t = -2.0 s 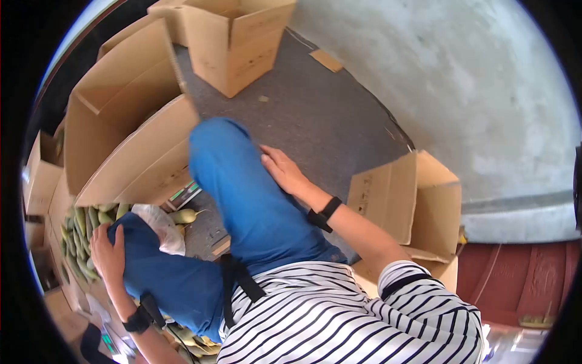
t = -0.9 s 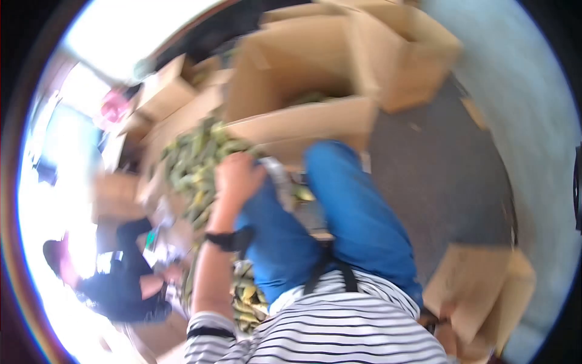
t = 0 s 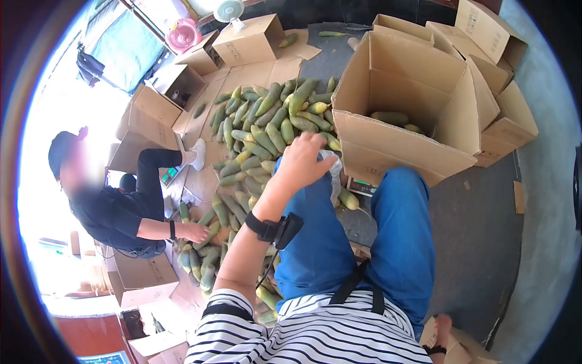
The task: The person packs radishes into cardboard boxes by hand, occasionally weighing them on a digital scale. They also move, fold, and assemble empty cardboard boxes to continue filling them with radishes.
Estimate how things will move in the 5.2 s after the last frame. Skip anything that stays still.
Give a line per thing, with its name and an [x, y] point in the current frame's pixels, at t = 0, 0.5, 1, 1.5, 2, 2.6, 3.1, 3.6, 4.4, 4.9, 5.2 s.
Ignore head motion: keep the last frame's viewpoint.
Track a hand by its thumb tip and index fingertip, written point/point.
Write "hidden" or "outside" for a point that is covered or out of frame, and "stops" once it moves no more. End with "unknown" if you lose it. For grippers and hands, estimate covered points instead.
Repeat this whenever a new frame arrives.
open cardboard box with radishes: [405, 109] [405, 109] [408, 110] [414, 113] [413, 114] [408, 126] [424, 134] [486, 227] [487, 313] stops
left hand: [333, 158]/[323, 144] [339, 75]/[330, 85] [346, 73]/[340, 86] [358, 78]/[348, 78] [356, 77]/[349, 76] [355, 90]/[350, 92] [380, 101]/[378, 102] [486, 205]/[485, 197] [437, 228]/[439, 222] [348, 177]/[351, 170] [348, 181]/[352, 172]
right hand: [441, 311]/[438, 312] [435, 226]/[430, 218] [404, 170]/[397, 192] [488, 122]/[486, 130] [474, 111]/[482, 111] [471, 127]/[476, 134] [489, 155]/[491, 162] [533, 272]/[530, 280] [469, 310]/[472, 306] outside outside

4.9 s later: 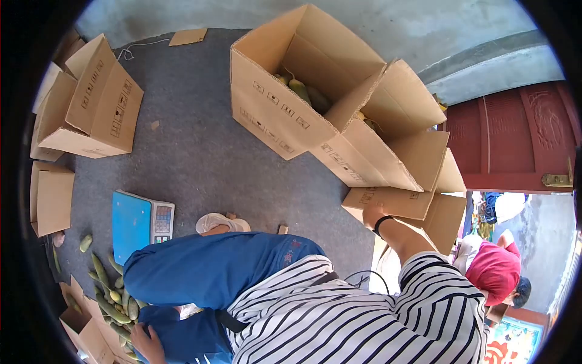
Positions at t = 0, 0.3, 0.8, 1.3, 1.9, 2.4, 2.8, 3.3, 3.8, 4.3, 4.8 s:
open cardboard box with radishes: [300, 84] [300, 84] [300, 84] [300, 84] [295, 88] [262, 112] stops
open cardboard box with tall flaps: [94, 102] [94, 102] [94, 102] [94, 102] [94, 102] [94, 102] [90, 110] [96, 103] [138, 114] [99, 130] [82, 241]
open cardboard box with printed symbols: [389, 135] [389, 135] [385, 137] [386, 133] [196, 245] [196, 245] [196, 245] [196, 245] [196, 245] [196, 245] hidden
left hand: [148, 327]/[141, 325] [151, 328]/[143, 325] [148, 326]/[141, 324] [148, 327]/[142, 326] [151, 335]/[142, 332] [148, 341]/[139, 340] [147, 344]/[138, 343] [148, 344]/[137, 342] [149, 347]/[139, 346] [154, 353]/[145, 353] [158, 357]/[150, 359]
right hand: [368, 221]/[368, 214] [377, 244]/[378, 233] [353, 182]/[356, 179] [382, 184]/[388, 180] [302, 133]/[302, 129] [137, 127]/[139, 123] [62, 131]/[60, 116] [83, 109]/[85, 102] [137, 147]/[135, 138] [48, 145]/[51, 129] [81, 286]/[73, 278]

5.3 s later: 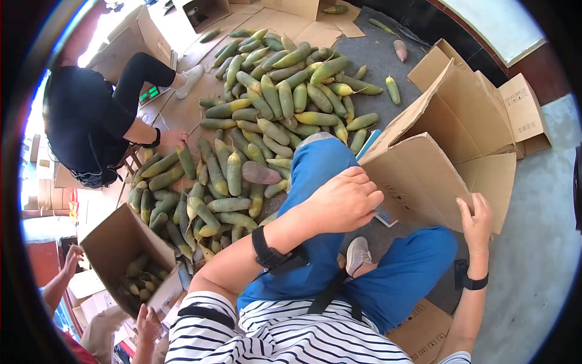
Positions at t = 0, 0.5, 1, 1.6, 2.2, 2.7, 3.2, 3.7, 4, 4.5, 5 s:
green radish with yellowish root: hidden hidden hidden hidden hidden hidden [294, 183] [294, 183] [294, 183] [291, 185] [332, 108]
left hand: [372, 214]/[371, 202] [380, 213]/[378, 201] [387, 215]/[393, 203] [406, 207]/[410, 188] [409, 205]/[407, 192] [404, 207]/[406, 195] [404, 205]/[405, 194] [286, 176]/[283, 171] [288, 185]/[286, 178] [292, 192]/[290, 183] [308, 131]/[293, 101]
right hand: [460, 199]/[468, 199] [460, 196]/[469, 185] [408, 246]/[410, 233] [347, 251]/[356, 219] [353, 246]/[359, 216] [363, 250]/[368, 219] [359, 247]/[361, 216] [357, 203]/[361, 180] [350, 195]/[351, 177] [358, 193]/[357, 176] [374, 206]/[373, 189]

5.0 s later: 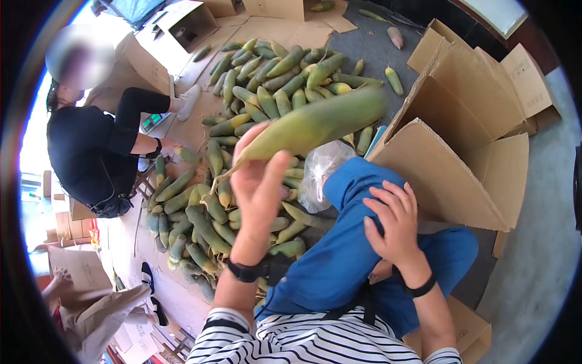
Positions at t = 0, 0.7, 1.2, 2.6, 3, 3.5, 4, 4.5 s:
long green radish: [207, 230] [207, 230] [207, 230] [474, 121] hidden hidden hidden hidden
left hand: [288, 156]/[269, 126] [475, 171]/[474, 159] [223, 227]/[213, 223] [442, 163]/[429, 117] [468, 174]/[464, 164] [372, 185]/[375, 172] [224, 214]/[210, 217] [227, 207]/[217, 215]
right hand: [375, 219]/[372, 202] [480, 195]/[485, 192] [477, 188]/[483, 190] [474, 189]/[482, 190] [472, 192]/[480, 192] [471, 192]/[479, 190] [472, 189]/[481, 188] [469, 186]/[479, 188]

